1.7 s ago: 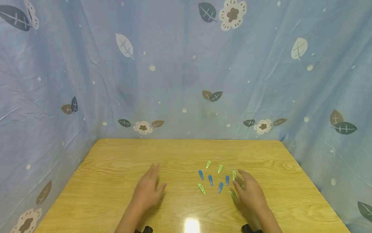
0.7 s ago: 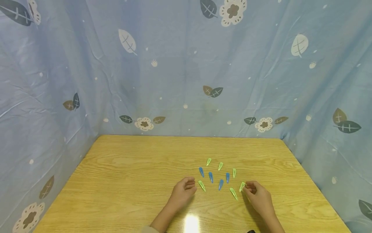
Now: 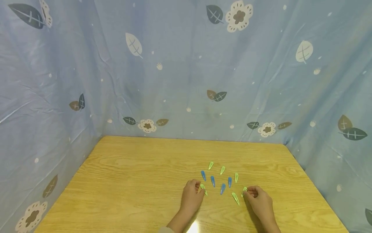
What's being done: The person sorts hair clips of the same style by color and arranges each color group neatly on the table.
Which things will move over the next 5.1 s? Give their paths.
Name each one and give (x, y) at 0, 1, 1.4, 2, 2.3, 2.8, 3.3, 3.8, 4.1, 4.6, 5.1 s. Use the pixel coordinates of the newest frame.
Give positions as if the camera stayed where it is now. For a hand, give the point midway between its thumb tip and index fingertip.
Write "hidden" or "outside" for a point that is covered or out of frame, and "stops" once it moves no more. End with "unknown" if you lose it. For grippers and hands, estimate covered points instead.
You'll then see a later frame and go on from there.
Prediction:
green snap hair clip: (203, 188) (202, 187) (201, 185) (201, 184) (201, 183) (189, 178) (170, 171) (165, 166) stops
left hand: (203, 189) (204, 189) (203, 189) (201, 188) (202, 186) (190, 181) (171, 173) (165, 167) stops

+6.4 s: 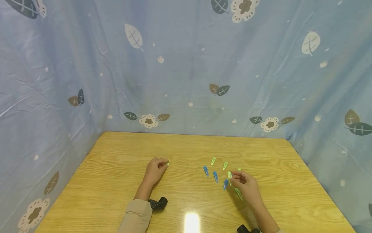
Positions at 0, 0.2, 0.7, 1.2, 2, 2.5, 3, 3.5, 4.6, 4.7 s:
green snap hair clip: (230, 177) (218, 171) (188, 166) (175, 164) (171, 162) stops
right hand: (232, 177) (221, 172) (190, 166) (176, 164) (174, 164) (174, 164) (174, 165) (180, 169) (238, 181) (241, 183)

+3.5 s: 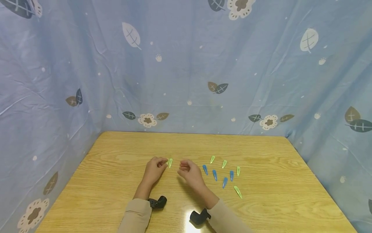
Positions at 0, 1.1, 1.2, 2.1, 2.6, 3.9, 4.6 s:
green snap hair clip: (238, 191) (238, 191) (238, 191) (238, 191) (237, 190) (235, 186) (214, 173)
right hand: (179, 167) (237, 179) (240, 181) (242, 190) (242, 191) (237, 187) (215, 172)

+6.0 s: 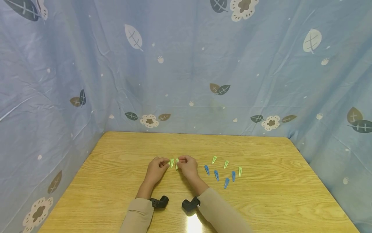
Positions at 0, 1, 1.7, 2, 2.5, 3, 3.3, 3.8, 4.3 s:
right hand: (178, 162) (179, 164) (179, 162) (183, 162) (206, 162) (234, 161) (243, 162) (245, 167) (243, 168)

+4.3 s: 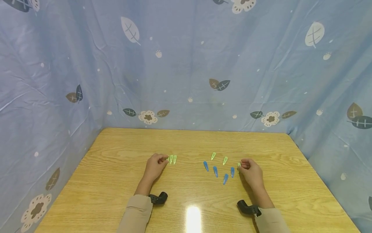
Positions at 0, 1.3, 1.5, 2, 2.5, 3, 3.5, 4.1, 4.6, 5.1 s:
green snap hair clip: (239, 166) (233, 163) (226, 162) (208, 160) (192, 159) (181, 158) stops
right hand: (242, 165) (235, 161) (229, 161) (209, 160) (194, 158) (182, 157) (179, 158) (179, 159) (181, 160) (184, 161)

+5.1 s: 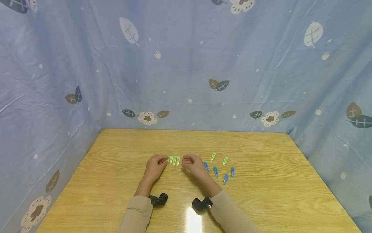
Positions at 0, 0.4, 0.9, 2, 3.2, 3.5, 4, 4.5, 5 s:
green snap hair clip: (225, 161) (225, 161) hidden (225, 160) (229, 158) (228, 157) (222, 156) (205, 159) (190, 160)
right hand: (184, 161) (195, 162) (218, 159) (229, 160) (231, 158) (231, 157) (223, 157) (207, 159) (192, 160)

